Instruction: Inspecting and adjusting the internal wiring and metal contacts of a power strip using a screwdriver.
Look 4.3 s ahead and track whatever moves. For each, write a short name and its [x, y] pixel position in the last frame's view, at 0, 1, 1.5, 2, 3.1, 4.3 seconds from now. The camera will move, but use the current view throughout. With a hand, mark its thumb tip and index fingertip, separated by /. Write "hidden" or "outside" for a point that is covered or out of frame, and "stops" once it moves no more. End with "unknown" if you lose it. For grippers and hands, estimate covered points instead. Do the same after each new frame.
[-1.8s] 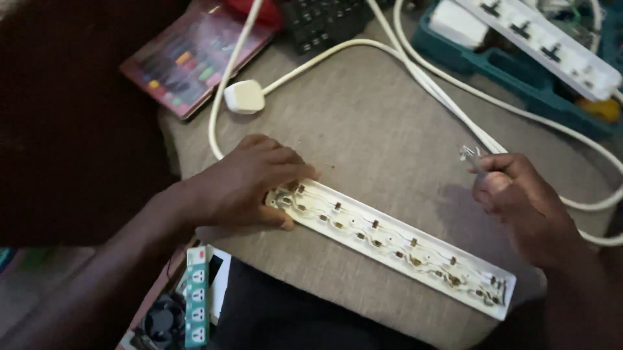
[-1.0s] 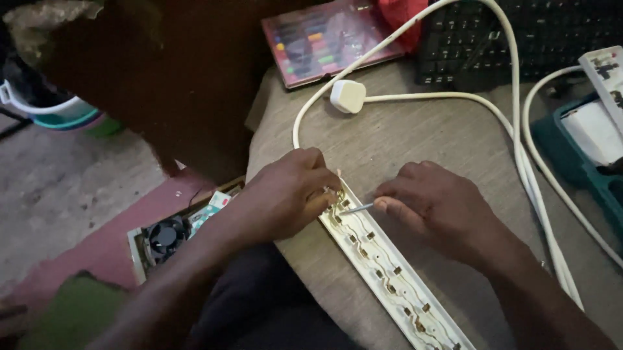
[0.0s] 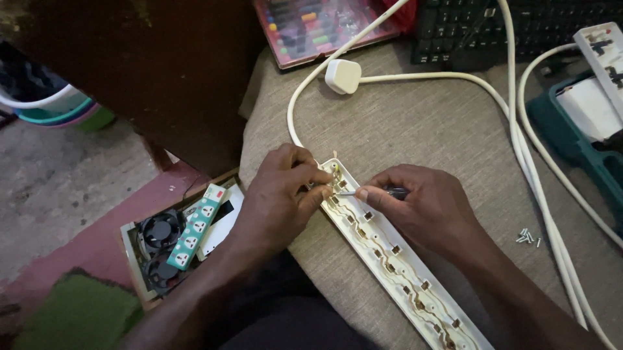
clear-handled tester screwdriver: [385, 192] [386, 194] [384, 192] [386, 191] [405, 222] [403, 223]
left hand: [329, 193]/[332, 177] [330, 190]/[330, 175] [330, 192]/[331, 176] [331, 192]/[332, 178] [315, 194]/[341, 185] [328, 215]/[337, 192]
right hand: [359, 193]/[365, 194] [357, 194]/[368, 190] [351, 195]/[369, 196] [353, 191]/[366, 195] [399, 237]/[393, 212] [405, 223]/[409, 218]

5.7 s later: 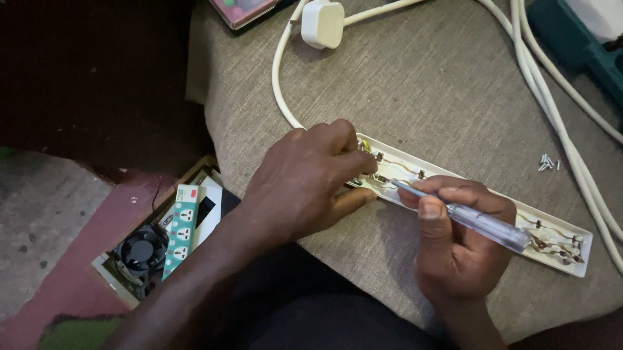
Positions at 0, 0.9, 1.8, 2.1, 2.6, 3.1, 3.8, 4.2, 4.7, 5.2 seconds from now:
opened white power strip: [459, 202] [462, 199] [473, 203] [475, 202] [487, 204] [484, 203] [496, 197] stops
clear-handled tester screwdriver: [459, 214] [489, 209] [470, 166] [470, 166] [470, 219] [457, 231] [452, 259] [438, 252] [410, 254] [396, 249]
left hand: [372, 199]/[371, 168] [372, 201]/[370, 168] [373, 202]/[371, 169] [371, 201]/[373, 164] [362, 188]/[373, 148] [359, 196]/[367, 155] [375, 208]/[373, 162] [376, 206]/[372, 165] [375, 207]/[373, 165] [379, 203]/[375, 165]
right hand: [428, 199]/[450, 195] [459, 195]/[480, 191] [445, 155]/[444, 159] [443, 155]/[438, 162] [438, 208]/[449, 201] [435, 226]/[463, 222] [425, 253]/[443, 247] [414, 248]/[428, 241] [389, 266]/[396, 234] [379, 269]/[372, 246]

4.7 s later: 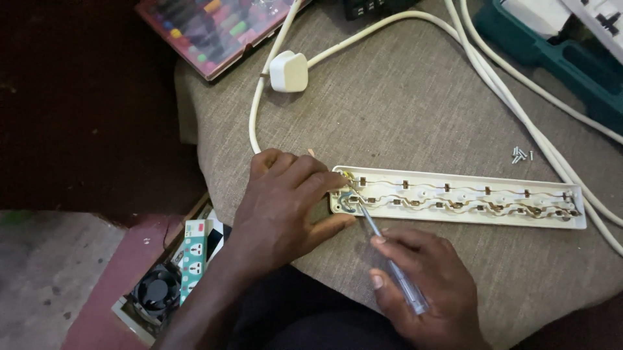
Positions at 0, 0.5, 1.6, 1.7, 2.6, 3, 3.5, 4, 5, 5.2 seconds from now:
clear-handled tester screwdriver: [391, 261] [381, 258] [384, 260] [388, 261] [409, 258] [400, 257] [398, 259] [397, 255] [405, 252] [405, 250]
left hand: [355, 220]/[346, 182] [357, 217]/[348, 182] [355, 219]/[361, 186] [355, 220]/[361, 187] [354, 220]/[361, 185] [353, 220]/[361, 185] [355, 221]/[361, 185] [354, 221]/[360, 185] [357, 219]/[358, 179] [356, 219]/[359, 179]
right hand: [375, 275]/[376, 244] [368, 279]/[357, 258] [372, 288]/[367, 246] [381, 287]/[369, 247] [407, 273]/[385, 243] [398, 280]/[380, 242] [395, 281]/[376, 249] [393, 276]/[375, 243] [405, 267]/[386, 246] [404, 266]/[385, 245]

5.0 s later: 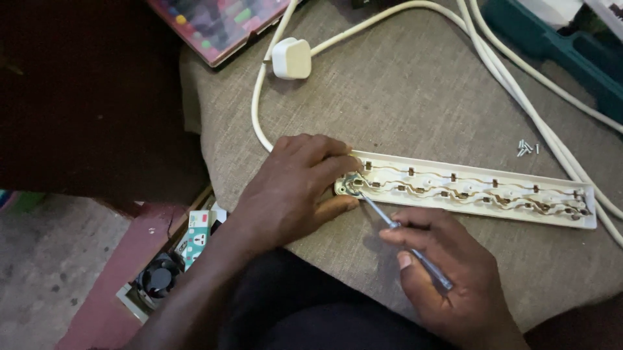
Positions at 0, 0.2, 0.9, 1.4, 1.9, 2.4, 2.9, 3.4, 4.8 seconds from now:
opened white power strip: [464, 190] [463, 189] [463, 188] [464, 188] [470, 186] [469, 184] [481, 190] [474, 187] [464, 180]
clear-handled tester screwdriver: [405, 239] [405, 237] [417, 226] [423, 220] [420, 240] [451, 249] [482, 165] [443, 165] [438, 205]
left hand: [357, 206]/[360, 166] [356, 206]/[361, 166] [360, 207]/[357, 157] [360, 210]/[357, 159] [357, 208]/[356, 161] [353, 214]/[360, 157] [360, 206]/[381, 160] [358, 207]/[373, 154] [356, 213]/[360, 168]
right hand: [404, 254]/[386, 233] [404, 253]/[385, 232] [419, 239]/[407, 214] [429, 228]/[408, 208] [416, 250]/[407, 223] [446, 263]/[450, 242] [489, 168]/[510, 124] [443, 174]/[464, 146] [431, 218]/[461, 205]

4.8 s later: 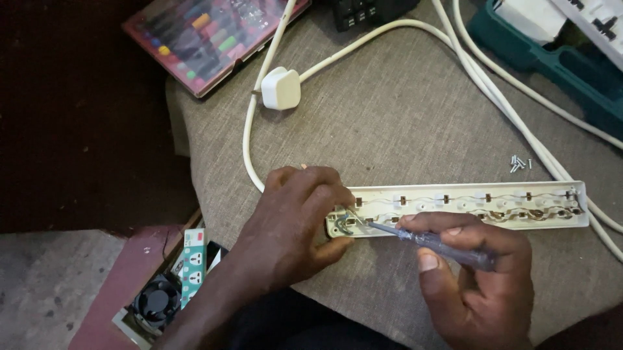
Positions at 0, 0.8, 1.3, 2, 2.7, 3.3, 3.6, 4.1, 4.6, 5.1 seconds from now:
clear-handled tester screwdriver: [431, 243] [388, 265] [428, 244] [379, 282] [427, 266] [411, 260] [386, 277] [433, 288] [440, 282] [457, 272]
left hand: [349, 243]/[350, 200] [349, 242]/[350, 199] [351, 245]/[352, 202] [352, 245]/[352, 201] [350, 244]/[350, 204] [348, 244]/[352, 213] [350, 243]/[362, 216] stops
right hand: [425, 256]/[454, 244] [383, 294]/[385, 294] [416, 252]/[450, 248] [369, 301]/[372, 320] [416, 273]/[445, 275] [392, 263]/[407, 257] [376, 301]/[377, 304] [419, 320]/[422, 315] [427, 289]/[436, 293] [452, 280]/[484, 277]

